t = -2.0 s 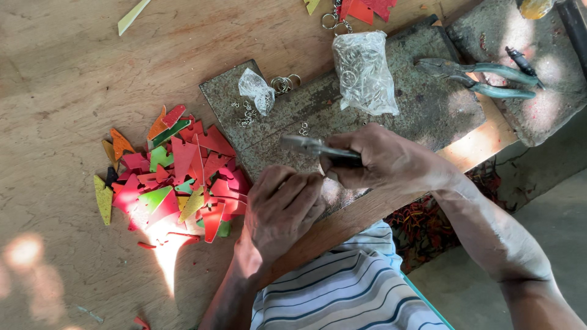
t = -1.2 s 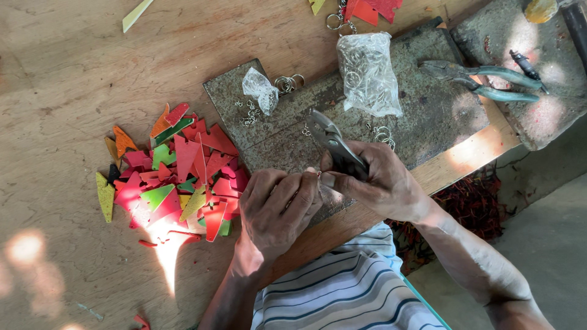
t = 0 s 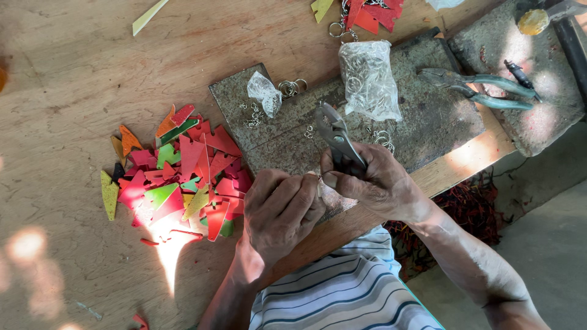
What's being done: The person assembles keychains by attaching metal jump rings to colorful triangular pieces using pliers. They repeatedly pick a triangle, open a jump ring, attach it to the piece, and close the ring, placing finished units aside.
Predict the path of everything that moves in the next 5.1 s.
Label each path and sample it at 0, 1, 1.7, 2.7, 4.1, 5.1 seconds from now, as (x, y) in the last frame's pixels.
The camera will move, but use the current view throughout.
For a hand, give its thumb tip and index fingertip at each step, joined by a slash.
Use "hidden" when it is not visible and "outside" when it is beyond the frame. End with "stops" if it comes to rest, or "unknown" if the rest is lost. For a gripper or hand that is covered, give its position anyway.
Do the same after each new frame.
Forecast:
dark-handled metal pliers: (338, 140) (347, 176) (346, 177) (338, 174) (333, 167) (354, 174)
red triangle keychain with chain and ring: (317, 177) (331, 194) hidden hidden (313, 182) hidden
left hand: (315, 186)/(317, 176) (325, 198)/(323, 189) (331, 200)/(328, 191) (328, 200)/(324, 186) (306, 190)/(306, 174) (300, 184)/(315, 165)
right hand: (337, 183)/(332, 179) (324, 164)/(338, 140) (321, 151)/(331, 141) (315, 151)/(326, 152) (313, 159)/(314, 141) (362, 188)/(351, 171)

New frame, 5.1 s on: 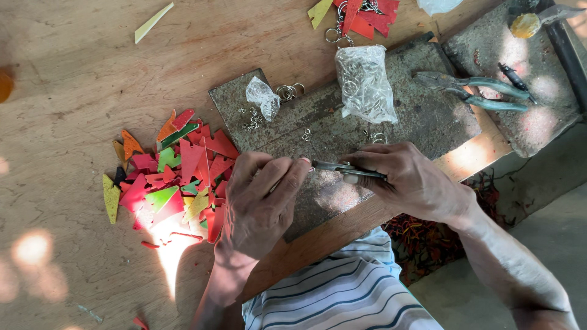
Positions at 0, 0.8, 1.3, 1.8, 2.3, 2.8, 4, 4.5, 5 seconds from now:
dark-handled metal pliers: (349, 170) (343, 162) (335, 165) (336, 164) (341, 164) (340, 174) (311, 170) (313, 163) (317, 154)
red triangle keychain with chain and ring: hidden (305, 165) (301, 165) hidden hidden hidden (287, 159) (291, 165) (311, 163)
left hand: (295, 179)/(309, 159) (302, 174)/(304, 147) (300, 165)/(299, 161) (301, 170)/(300, 162) (300, 181)/(303, 167) (304, 193)/(303, 186) (285, 161)/(281, 150) (300, 166)/(290, 148) (279, 159)/(276, 141)
right hand: (357, 183)/(346, 167) (368, 169)/(355, 154) (348, 171)/(338, 153) (351, 171)/(336, 155) (364, 167)/(358, 157) (353, 165)/(357, 166) (323, 188)/(316, 155) (297, 184)/(299, 153) (332, 167)/(317, 167)

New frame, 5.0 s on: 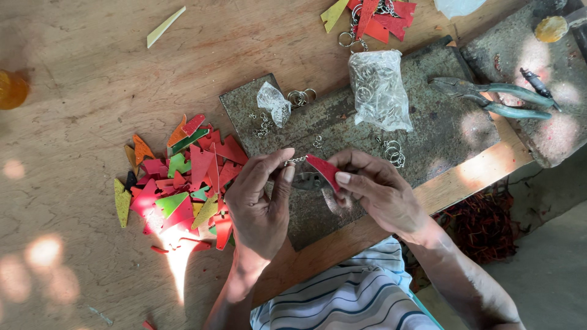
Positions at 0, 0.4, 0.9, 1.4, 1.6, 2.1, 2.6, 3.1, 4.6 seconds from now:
red triangle keychain with chain and ring: (321, 169) (345, 163) (383, 137) (367, 3) stops
orange-red triangular piece: (200, 165) (200, 165) (200, 165) (200, 165) (200, 165) (241, 144) (302, 147) (289, 138) (289, 148)
small metal jump ring: (318, 138) (318, 138) (318, 138) (318, 138) (318, 138) (318, 138) hidden hidden (307, 142)
left hand: (290, 168)/(288, 150) (305, 178)/(309, 167) (317, 184)/(320, 147) (247, 162)/(233, 126) (240, 166)/(221, 130) (243, 147)/(239, 145) (302, 149)/(291, 147) (289, 147)/(284, 131) (292, 154)/(291, 137)
right hand: (344, 176)/(328, 174) (372, 164)/(362, 154) (417, 123)/(413, 111) (334, 161)/(327, 137) (328, 188)/(323, 161) (327, 154)/(327, 143) (334, 137)/(332, 129) (326, 134)/(326, 126) (315, 150)/(312, 130)

